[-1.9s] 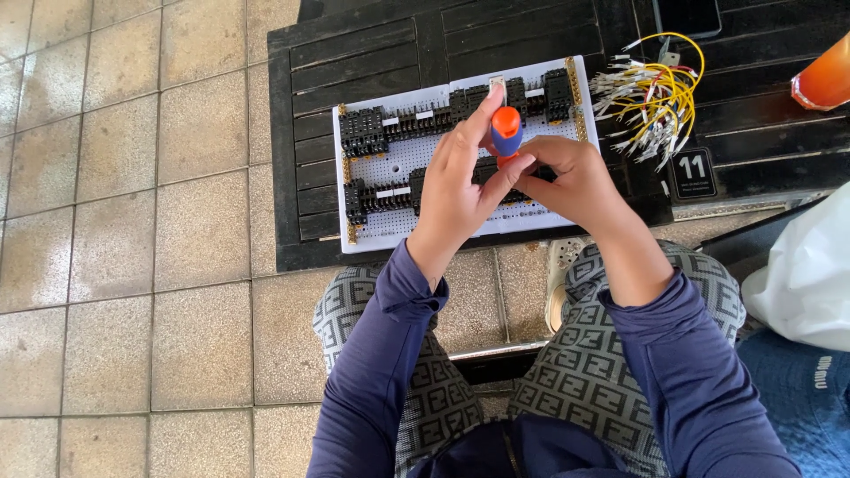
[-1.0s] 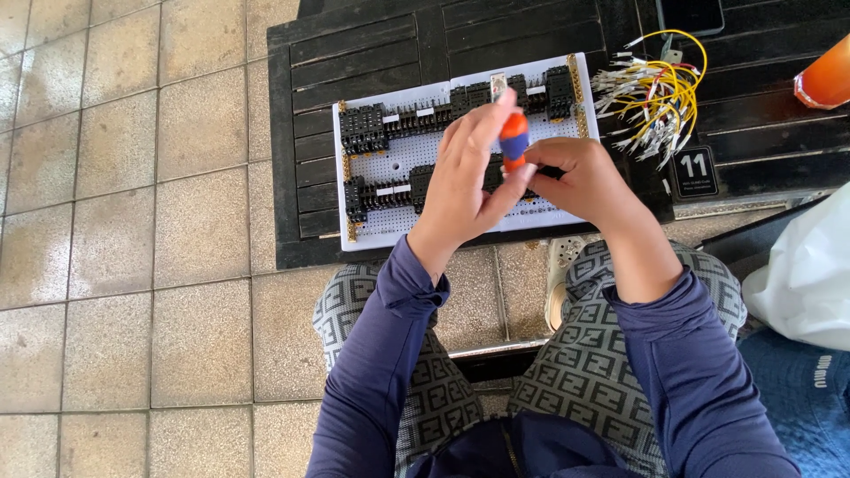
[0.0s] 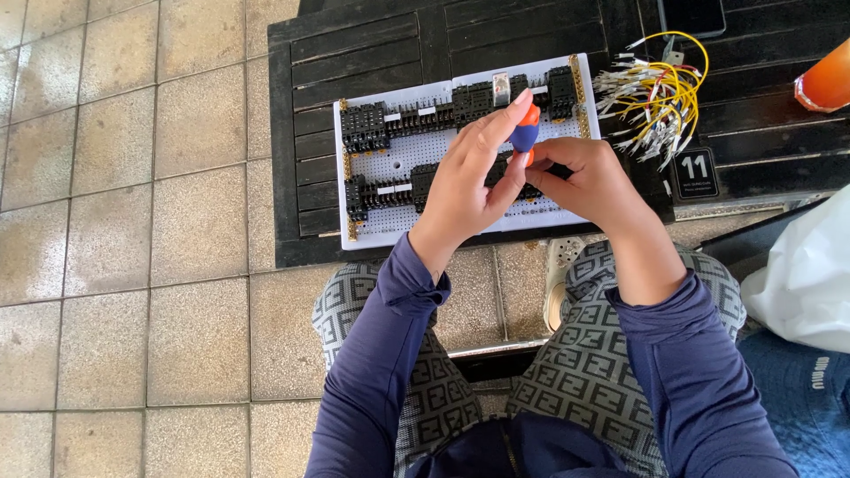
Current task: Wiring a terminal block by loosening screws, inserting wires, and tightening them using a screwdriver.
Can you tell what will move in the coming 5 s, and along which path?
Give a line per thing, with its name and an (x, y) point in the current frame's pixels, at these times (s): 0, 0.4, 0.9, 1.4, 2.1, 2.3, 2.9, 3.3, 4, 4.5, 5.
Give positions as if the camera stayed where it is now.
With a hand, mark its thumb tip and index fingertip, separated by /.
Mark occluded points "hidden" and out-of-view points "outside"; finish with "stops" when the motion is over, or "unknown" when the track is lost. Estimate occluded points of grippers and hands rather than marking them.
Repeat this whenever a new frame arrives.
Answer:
orange and blue screwdriver: (523, 143) (526, 151) (519, 145) (529, 141) (534, 137) (527, 140) (511, 159) (506, 157) (517, 154) stops
left hand: (526, 152)/(525, 95) (552, 168)/(535, 102) (544, 159)/(519, 89) (533, 153)/(534, 94) (544, 151)/(537, 100) (536, 152)/(522, 99) (510, 169)/(520, 107) (525, 166)/(514, 106) (519, 165)/(519, 108) (517, 166)/(526, 112) (540, 170)/(526, 110)
right hand: (527, 170)/(519, 161) (527, 168)/(525, 164) (534, 166)/(527, 165) (534, 169)/(535, 168) (532, 167)/(513, 159) (531, 169)/(521, 160) (510, 185)/(513, 179) (512, 174)/(510, 182) (513, 183)/(510, 180) (515, 181)/(513, 177) (513, 180)/(517, 174)

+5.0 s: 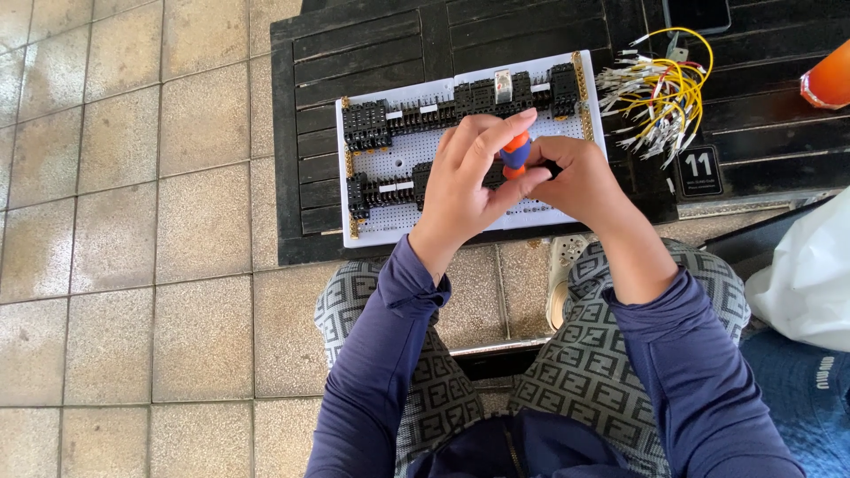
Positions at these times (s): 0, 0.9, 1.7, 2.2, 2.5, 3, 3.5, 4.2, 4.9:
orange and blue screwdriver: (514, 157) (537, 147) (516, 154) (518, 151) (517, 155) (520, 157) (527, 148) (541, 152) (544, 152)
left hand: (541, 168)/(526, 108) (536, 160)/(537, 109) (536, 158)/(528, 101) (535, 160)/(534, 99) (540, 158)/(535, 108) (548, 160)/(537, 102) (549, 155)/(537, 99) (550, 152)/(565, 115) (572, 157)/(567, 104)
right hand: (514, 178)/(518, 172) (520, 182)/(522, 169) (522, 180)/(511, 176) (523, 178)/(521, 173) (531, 181)/(520, 179) (527, 177)/(518, 179) (530, 176)/(525, 169) (536, 182)/(530, 165) (535, 176)/(540, 171)

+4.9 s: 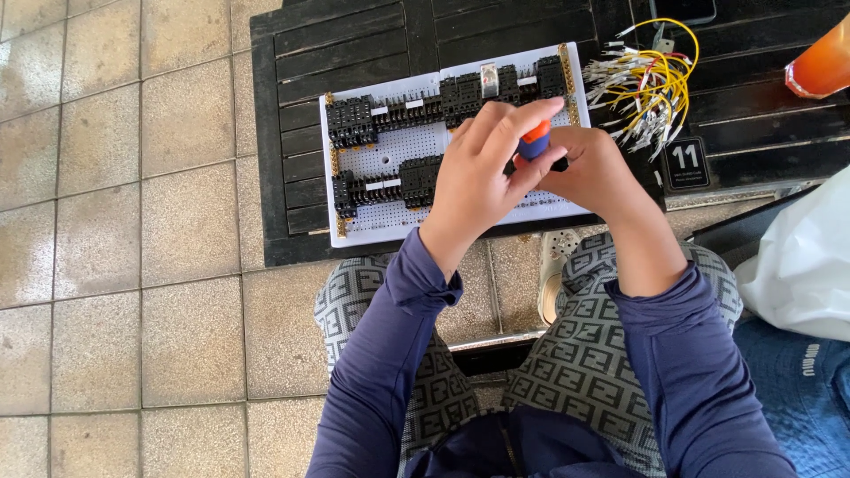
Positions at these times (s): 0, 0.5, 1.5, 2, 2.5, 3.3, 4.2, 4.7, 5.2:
orange and blue screwdriver: (533, 146) (526, 144) (538, 144) (539, 141) (536, 144) (523, 134) (517, 153) (515, 171) (525, 143)
left hand: (561, 151)/(555, 97) (552, 145)/(550, 99) (543, 148)/(559, 93) (552, 145)/(562, 95) (555, 140)/(564, 95) (552, 130)/(558, 87) (538, 161)/(540, 102) (541, 178)/(537, 138) (541, 177)/(529, 144)
right hand: (524, 171)/(529, 165) (526, 174)/(525, 168) (540, 168)/(539, 171) (539, 163)/(538, 177) (545, 165)/(524, 133) (541, 152)/(544, 128) (547, 164)/(547, 129) (554, 178)/(565, 136) (536, 160)/(549, 132)

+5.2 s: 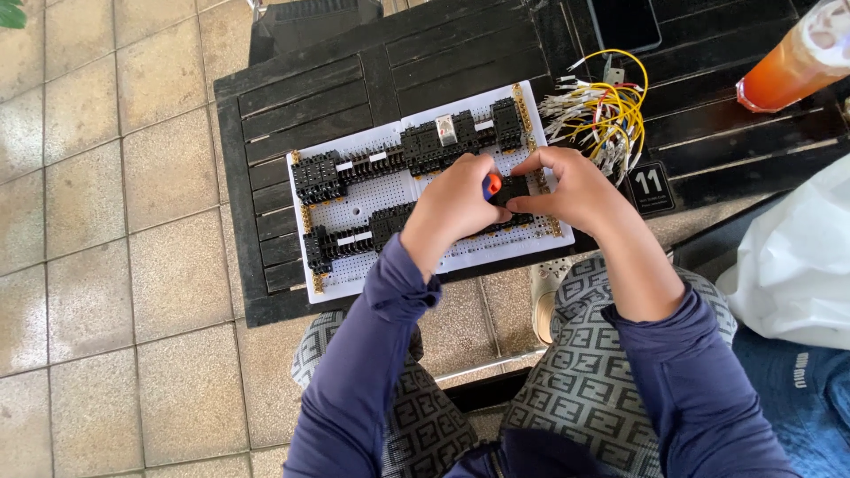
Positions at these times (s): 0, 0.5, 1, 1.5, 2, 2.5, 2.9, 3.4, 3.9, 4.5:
orange and blue screwdriver: (490, 187) (491, 184) (442, 189) (455, 168) (464, 174) (480, 180) (502, 197) (495, 178) (509, 186) (497, 178)
left hand: (509, 219)/(494, 187) (501, 215)/(488, 177) (428, 153)/(408, 103) (467, 152)/(458, 112) (484, 161)/(477, 120) (496, 168)/(497, 124) (529, 194)/(522, 147) (510, 189)/(508, 136) (516, 191)/(524, 140) (510, 188)/(506, 136)
right hand: (503, 203)/(513, 173) (510, 205)/(516, 180) (501, 236)/(506, 179) (503, 241)/(515, 165) (513, 233)/(512, 171) (516, 232)/(515, 170) (513, 237)/(515, 169) (499, 214)/(502, 213) (510, 205)/(500, 203) (497, 208)/(499, 208)

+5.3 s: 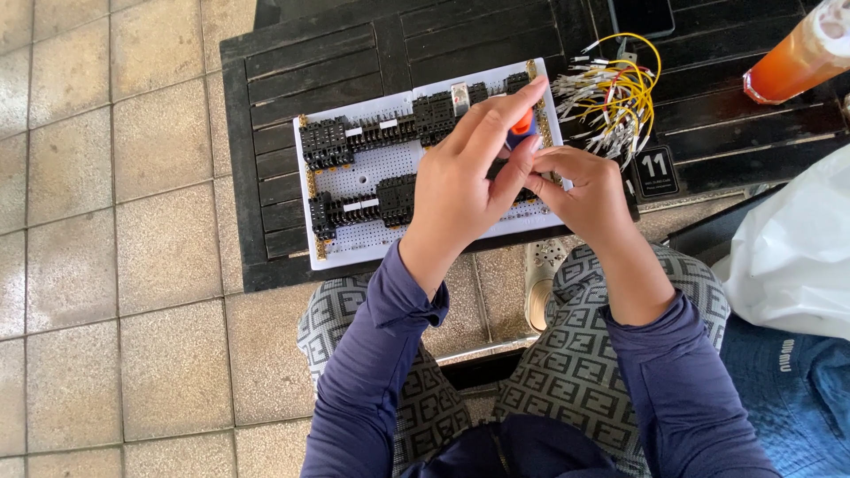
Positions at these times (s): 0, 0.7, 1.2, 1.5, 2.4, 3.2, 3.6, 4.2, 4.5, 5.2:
orange and blue screwdriver: (522, 139) (546, 143) (525, 150) (528, 154) (535, 158) (511, 161) (501, 120) (497, 97) (494, 117) (490, 102)
left hand: (530, 139)/(539, 88) (549, 149)/(567, 103) (523, 162)/(555, 105) (520, 164)/(561, 112) (524, 163)/(562, 119) (483, 244)/(476, 180) (477, 220)/(470, 161) (468, 205)/(462, 143) (472, 203)/(454, 133) (495, 101)/(473, 28)
right hand: (522, 177)/(522, 163) (538, 172)/(528, 177) (524, 185)/(519, 178) (523, 184)/(519, 178) (520, 184)/(517, 181) (504, 188)/(500, 186) (498, 159)/(492, 162) (489, 139)/(482, 140) (478, 149)/(483, 143) (541, 137)/(537, 104)

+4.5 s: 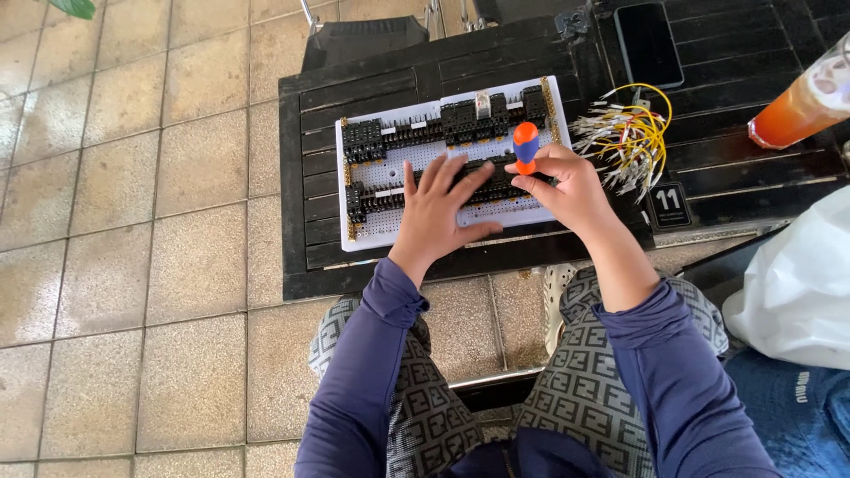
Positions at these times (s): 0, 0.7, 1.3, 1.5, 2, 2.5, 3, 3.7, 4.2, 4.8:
orange and blue screwdriver: (526, 153) (529, 139) (548, 137) (553, 135) (559, 134) (567, 137) hidden hidden hidden hidden
left hand: (502, 226)/(489, 165) (533, 139)/(519, 81) (552, 139)/(544, 83) (564, 143)/(567, 86) (561, 145)/(574, 87) (573, 141)/(595, 87) (589, 141)/(589, 117) (607, 132)/(594, 77) (608, 147)/(607, 72) (593, 130)/(628, 66)
right hand: (511, 179)/(515, 174) (566, 171)/(563, 143) (555, 181)/(548, 164) (554, 179)/(550, 173) (555, 181)/(551, 177) (557, 165)/(561, 167) (556, 176)/(564, 170) (564, 191)/(558, 166) (574, 175)/(575, 176) (574, 163)/(582, 182)

